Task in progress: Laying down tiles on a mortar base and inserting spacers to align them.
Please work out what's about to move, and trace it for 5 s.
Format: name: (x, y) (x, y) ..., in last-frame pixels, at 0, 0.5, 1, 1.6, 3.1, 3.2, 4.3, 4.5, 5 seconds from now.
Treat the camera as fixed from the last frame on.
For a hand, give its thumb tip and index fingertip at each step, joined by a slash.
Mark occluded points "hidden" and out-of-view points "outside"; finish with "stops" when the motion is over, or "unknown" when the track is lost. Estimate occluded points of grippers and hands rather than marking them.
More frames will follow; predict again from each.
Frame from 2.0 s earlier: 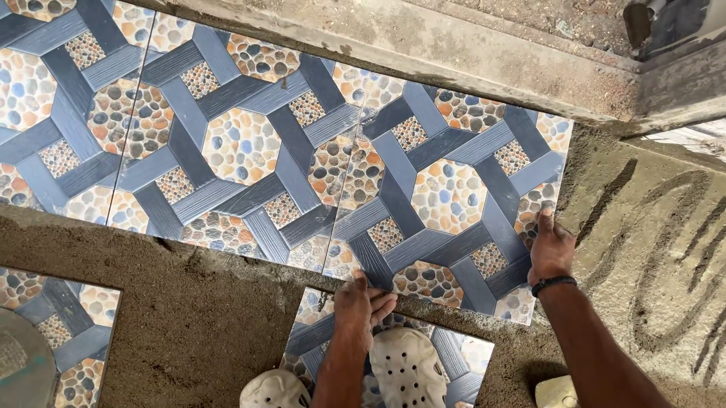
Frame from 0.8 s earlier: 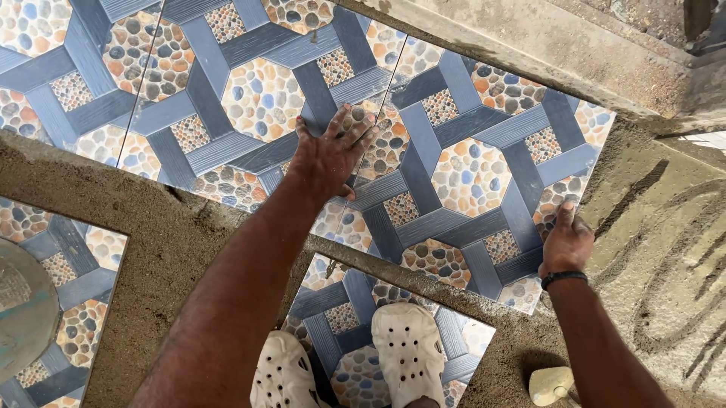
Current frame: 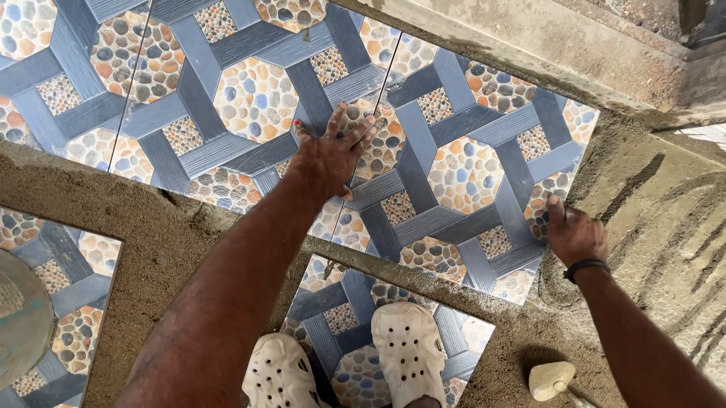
yellow cross spacer: hidden hidden hidden hidden hidden hidden hidden (425, 28) (401, 54)
left hand: (351, 202)/(371, 134) (353, 199)/(375, 131) (350, 183)/(377, 124) (349, 181)/(378, 119) outside outside (398, 95)/(415, 65) (343, 104)/(348, 85) (294, 159)/(298, 160)
right hand: (554, 196)/(561, 215) (534, 124)/(548, 134) outside outside outside outside outside (433, 21)/(432, 22) (397, 57)/(403, 40)

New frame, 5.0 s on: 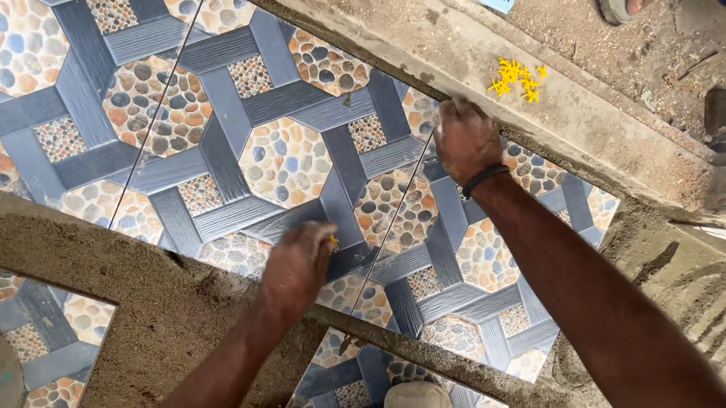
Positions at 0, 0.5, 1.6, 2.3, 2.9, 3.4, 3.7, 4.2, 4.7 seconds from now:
yellow cross spacer: (442, 119) (425, 107) stops
yellow cross spacer: (332, 240) (355, 264) (367, 267) (363, 270) (353, 277) (344, 284) stops
yellow cross spacer: hidden hidden hidden hidden (374, 248) (158, 211) (72, 225) (73, 221) (63, 215)
left hand: (331, 235)/(332, 231) (357, 264)/(353, 251) (357, 280)/(362, 263) (350, 279)/(357, 269) (380, 264)/(374, 248) (159, 217)/(159, 214) (57, 218)/(67, 233) (66, 226)/(73, 246) (55, 246)/(62, 237)
right hand: (441, 126)/(448, 109) (524, 75)/(538, 65) (452, 224)/(456, 225) (516, 258)/(518, 260) (385, 242)/(383, 230) (511, 95)/(523, 74) (529, 93)/(525, 89) (512, 108)/(517, 111) (228, 94)/(232, 92)

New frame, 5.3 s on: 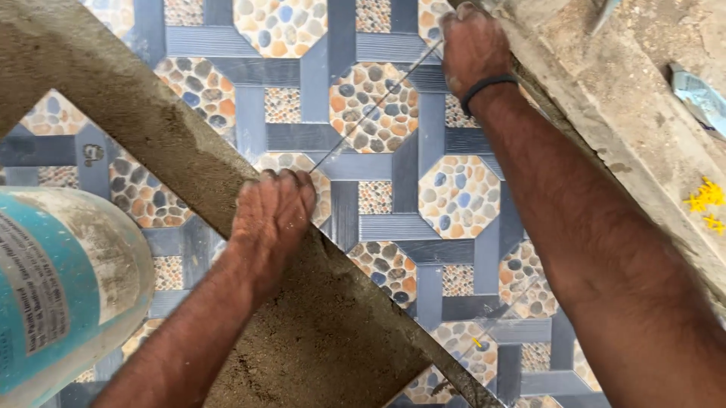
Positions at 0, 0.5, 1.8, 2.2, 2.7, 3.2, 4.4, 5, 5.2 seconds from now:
bunch of yellow cross spacers: (708, 199) (708, 199) (708, 199) (708, 199) (708, 199) (708, 199) (708, 199) outside (660, 231)
yellow cross spacer: (301, 179) (299, 169) (339, 162) stops
yellow cross spacer: (451, 25) hidden outside stops
left hand: (261, 214)/(294, 172) (282, 181)/(286, 175) (379, 275)/(378, 289) (415, 296)/(420, 316) (412, 291)/(417, 311) (481, 228)/(461, 228) (534, 289)/(594, 232) (537, 285)/(600, 227) (537, 282)/(599, 225)
right hand: (454, 38)/(450, 22) (466, 59)/(493, 37) (555, 158)/(580, 134) (559, 158)/(599, 135) (554, 157)/(579, 147) (707, 349)/(723, 364) (678, 349)/(721, 370) (711, 182)/outside (683, 243)/(692, 238)

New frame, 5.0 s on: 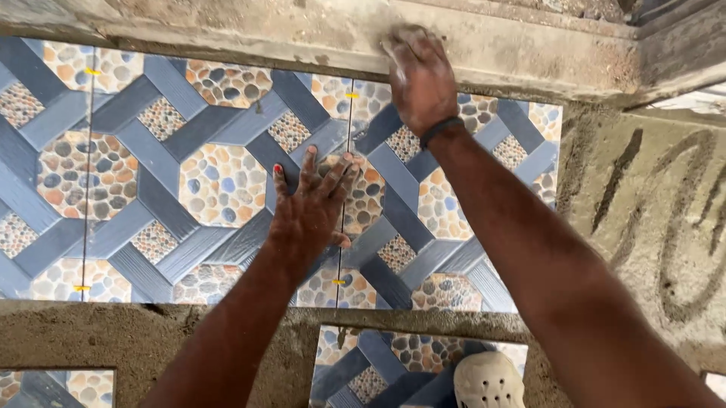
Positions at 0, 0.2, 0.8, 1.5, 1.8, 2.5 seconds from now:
bunch of yellow cross spacers: (414, 45) (407, 124) (387, 146) (441, 182) (436, 209) (486, 269)
right hand: (389, 67)/(386, 44) (418, 123)/(418, 115) (374, 172)/(372, 138) (408, 201)/(415, 165) (409, 220)/(414, 199) (464, 240)/(497, 203)

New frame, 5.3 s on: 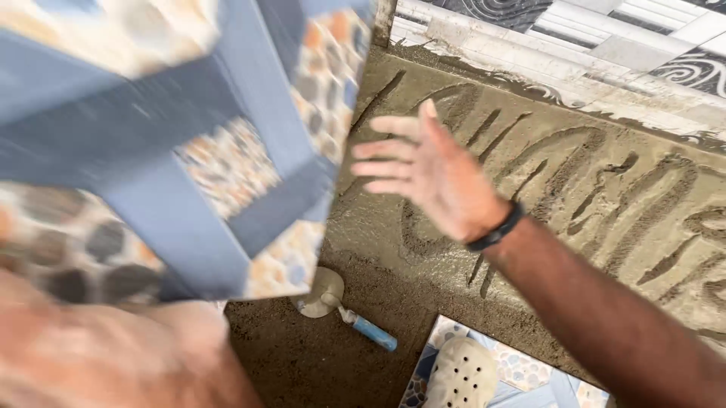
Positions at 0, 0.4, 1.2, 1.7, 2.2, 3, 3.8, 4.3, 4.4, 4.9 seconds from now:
blue pebble-pattern tile: (147, 102) (271, 173) (344, 193) (341, 193) (341, 193) (335, 198) (350, 194) (349, 196) (350, 196) (345, 203)
yellow cross spacer: hidden hidden hidden hidden hidden hidden hidden hidden (137, 172) (165, 155)
left hand: outside (221, 353)/(245, 306) (297, 312)/(302, 309) (303, 309)/(303, 304) (302, 312)/(308, 305) (293, 309)/(305, 319) (94, 224)/(85, 201) (98, 199)/(90, 186) (135, 177)/(132, 168) (139, 162)/(124, 138)
right hand: (425, 118)/(373, 129) (411, 196)/(393, 203) (449, 190)/(440, 203) (443, 189)/(436, 203) (444, 190)/(437, 205) (435, 189)/(431, 208) (441, 187)/(436, 204) (443, 188)/(437, 205) (443, 188)/(438, 205) (443, 193)/(437, 211)

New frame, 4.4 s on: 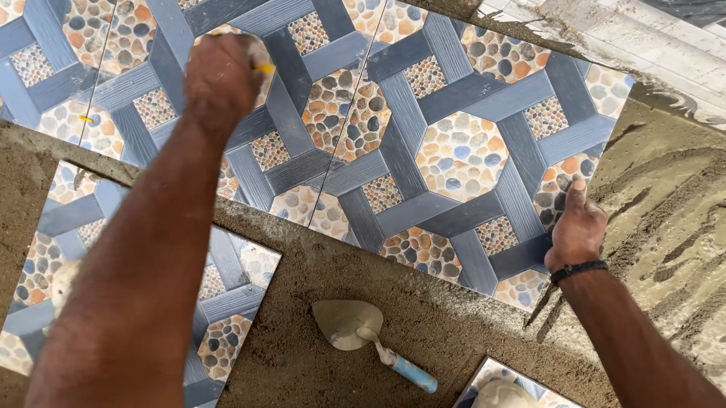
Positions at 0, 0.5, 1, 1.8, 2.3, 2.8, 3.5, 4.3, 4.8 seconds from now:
yellow cross spacer: (264, 68) (291, 56) (301, 40) (377, 2) hidden hidden hidden hidden hidden
yellow cross spacer: hidden hidden hidden hidden hidden (286, 162) (295, 205) (307, 205) (306, 215)
left hand: (261, 73)/(260, 62) (266, 57)/(258, 27) (299, 50)/(278, 18) outside/(350, 3) (362, 7)/(334, 13) (297, 172)/(299, 157) (289, 218)/(287, 211) (286, 231)/(303, 203) (286, 237)/(299, 213)
right hand: (581, 182)/(563, 198) (579, 188)/(560, 205) (589, 186)/(571, 202) (593, 189)/(573, 209) (593, 190)/(571, 206) (602, 180)/(576, 195) (576, 172)/(553, 186) (593, 185)/(570, 196) (587, 194)/(566, 202)

